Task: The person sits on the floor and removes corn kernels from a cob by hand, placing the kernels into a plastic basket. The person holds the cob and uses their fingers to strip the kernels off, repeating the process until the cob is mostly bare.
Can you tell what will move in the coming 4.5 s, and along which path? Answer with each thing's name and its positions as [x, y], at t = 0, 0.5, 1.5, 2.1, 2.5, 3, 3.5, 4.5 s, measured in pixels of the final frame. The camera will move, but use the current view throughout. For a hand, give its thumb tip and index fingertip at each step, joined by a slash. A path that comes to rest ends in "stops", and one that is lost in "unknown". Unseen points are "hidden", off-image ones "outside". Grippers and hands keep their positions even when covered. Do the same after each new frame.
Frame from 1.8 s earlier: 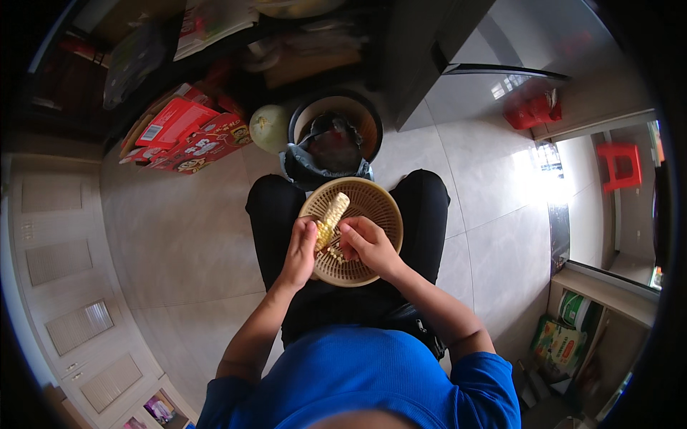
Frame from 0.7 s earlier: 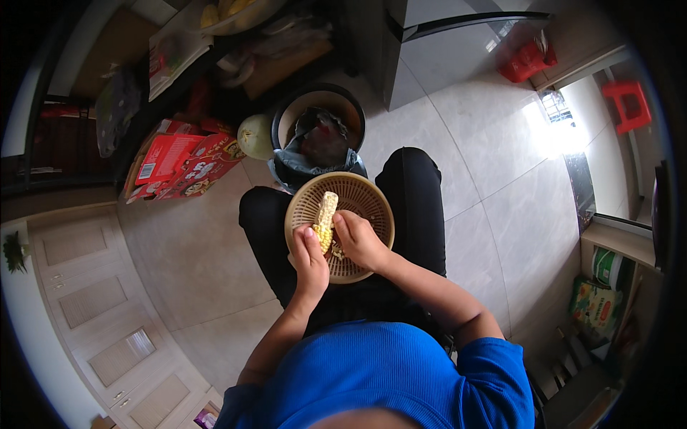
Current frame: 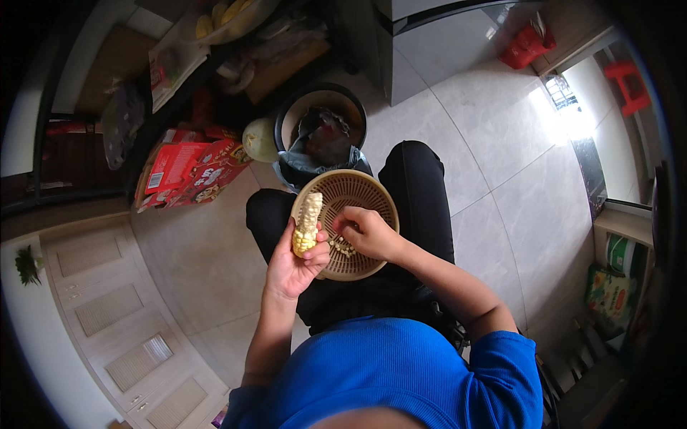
partly stripped corn cob: [308, 222] [317, 223] [318, 229] [326, 230] [336, 220] [324, 234] [317, 237] [318, 236]
left hand: [292, 219]/[317, 223] [298, 229]/[317, 220] [295, 219]/[327, 229] [304, 225]/[329, 231] [316, 228]/[326, 221] [312, 223]/[324, 225] [302, 213]/[316, 228] [305, 207]/[321, 232]
right hand: [344, 229]/[337, 226] [318, 233]/[324, 228] [325, 244]/[317, 226] [326, 232]/[327, 206] [337, 209]/[339, 205] [332, 230]/[331, 224] [324, 235]/[326, 234] [327, 233]/[328, 225]

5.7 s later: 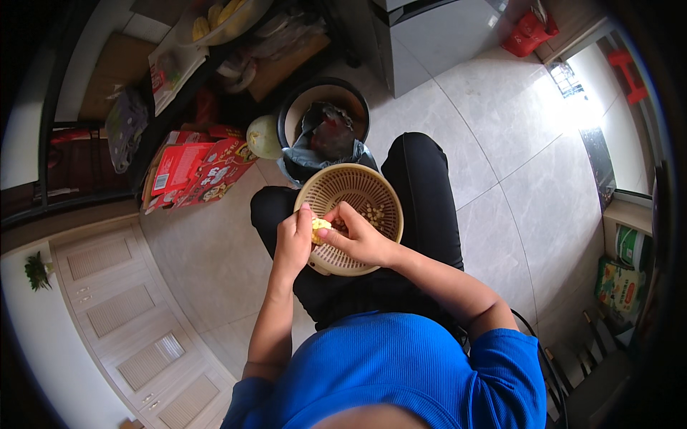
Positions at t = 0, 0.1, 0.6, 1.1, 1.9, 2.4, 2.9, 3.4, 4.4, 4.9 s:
partly stripped corn cob: [321, 228] [320, 229] [318, 232] [323, 233] [329, 236] [324, 230] [329, 208] [332, 204] [328, 210] [337, 211]
left hand: [304, 205]/[318, 224] [303, 205]/[317, 224] [303, 207]/[315, 226] [310, 208]/[318, 223] [319, 212]/[324, 223] [309, 212]/[320, 219] [303, 219]/[316, 208] [326, 231]/[318, 209] [325, 232]/[313, 212] [329, 235]/[320, 215]
right hand: [323, 232]/[327, 226] [324, 232]/[328, 225] [326, 230]/[326, 225] [325, 234]/[333, 225] [334, 239]/[339, 230] [330, 231]/[333, 223] [332, 231]/[334, 221] [335, 214]/[330, 217] [340, 228]/[341, 219] [337, 222]/[343, 226]

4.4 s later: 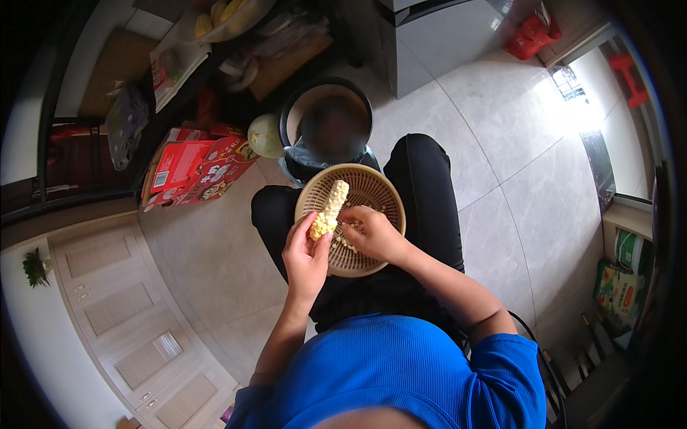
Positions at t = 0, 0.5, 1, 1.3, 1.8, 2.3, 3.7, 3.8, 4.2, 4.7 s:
partly stripped corn cob: [331, 210] [339, 212] [336, 208] [339, 208] [340, 210] [324, 232] stops
left hand: [327, 233]/[315, 212] [331, 236]/[323, 216] [328, 231]/[321, 210] [327, 231]/[325, 211] [328, 235]/[325, 212] [313, 222]/[320, 222] [309, 211]/[318, 218] [307, 211]/[317, 218] [298, 210]/[315, 217] [302, 210]/[318, 219]
right hand: [342, 228]/[344, 220] [339, 223]/[345, 227] [333, 221]/[333, 225] [334, 222]/[338, 229] [337, 223]/[332, 227] [328, 239]/[340, 227] [328, 226]/[330, 228] stops

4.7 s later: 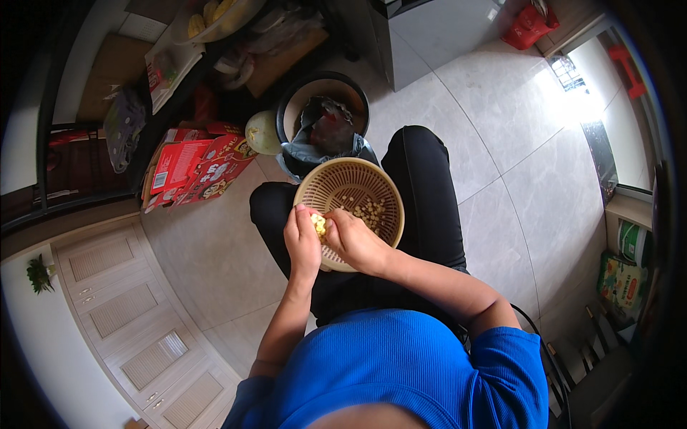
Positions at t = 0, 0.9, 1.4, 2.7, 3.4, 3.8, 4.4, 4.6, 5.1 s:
partly stripped corn cob: [319, 224] [329, 236] [320, 227] [322, 224] [323, 233] [323, 226] [332, 227] [330, 224] [334, 229]
left hand: [298, 206]/[315, 214] [304, 207]/[314, 216] [300, 201]/[312, 207] [301, 204]/[319, 210] [296, 196]/[316, 216] [304, 200]/[318, 210] [310, 217]/[321, 198] [319, 218]/[331, 203] [316, 214]/[329, 204]
right hand: [327, 225]/[329, 223] [339, 221]/[338, 215] [328, 217]/[329, 217] [330, 221]/[329, 219] [341, 217]/[341, 212] [330, 225]/[327, 219] [352, 212]/[346, 209] [334, 225]/[336, 216] [337, 215]/[339, 209]

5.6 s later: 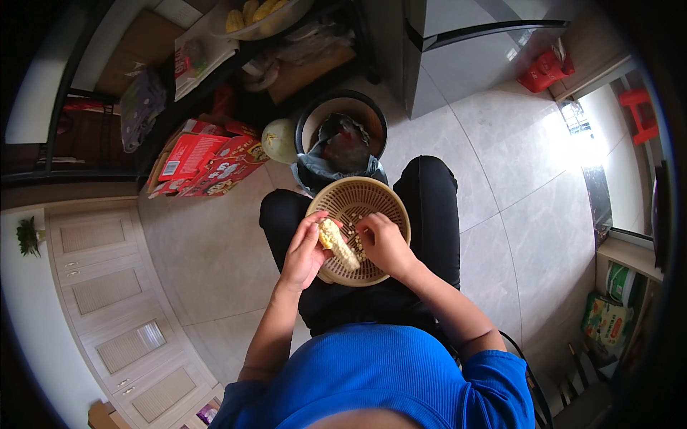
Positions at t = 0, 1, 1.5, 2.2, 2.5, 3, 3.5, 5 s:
partly stripped corn cob: [338, 245] [321, 236] [332, 233] [329, 229] [328, 224] [326, 225] [330, 229] hidden
left hand: [313, 223]/[331, 215] [309, 212]/[315, 219] [324, 204]/[332, 214] [320, 199]/[325, 208] [315, 196]/[321, 204] [311, 195]/[319, 205] [322, 198]/[329, 204] [349, 193]/[351, 201]
right hand: [360, 234]/[363, 223] [336, 254]/[345, 236] [341, 240]/[337, 243] [342, 237]/[337, 235] [343, 228]/[337, 235] [342, 233]/[339, 234] [345, 232]/[344, 236] [357, 229]/[356, 234]

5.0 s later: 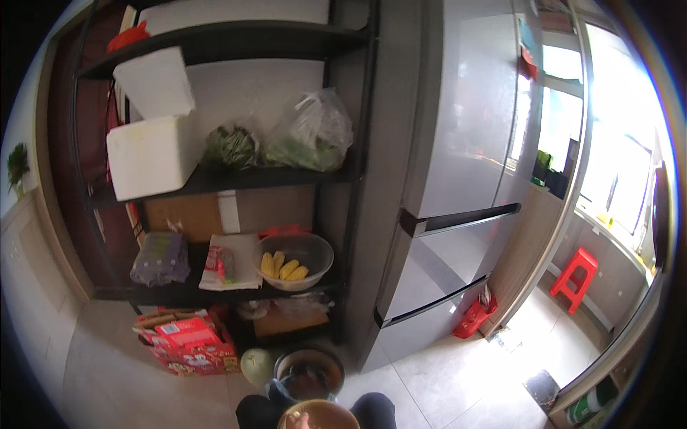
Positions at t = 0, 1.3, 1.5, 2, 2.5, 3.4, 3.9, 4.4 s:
partly stripped corn cob: hidden outside outside outside outside outside [302, 424] [288, 412]
left hand: [306, 412]/[304, 419] [302, 418]/[300, 422] [304, 418]/[300, 421] [303, 416]/[300, 421] [309, 416]/[305, 421] [295, 413]/[296, 417] [296, 414]/[301, 411] [276, 406]/[293, 404]
right hand: outside outside outside outside outside outside stops

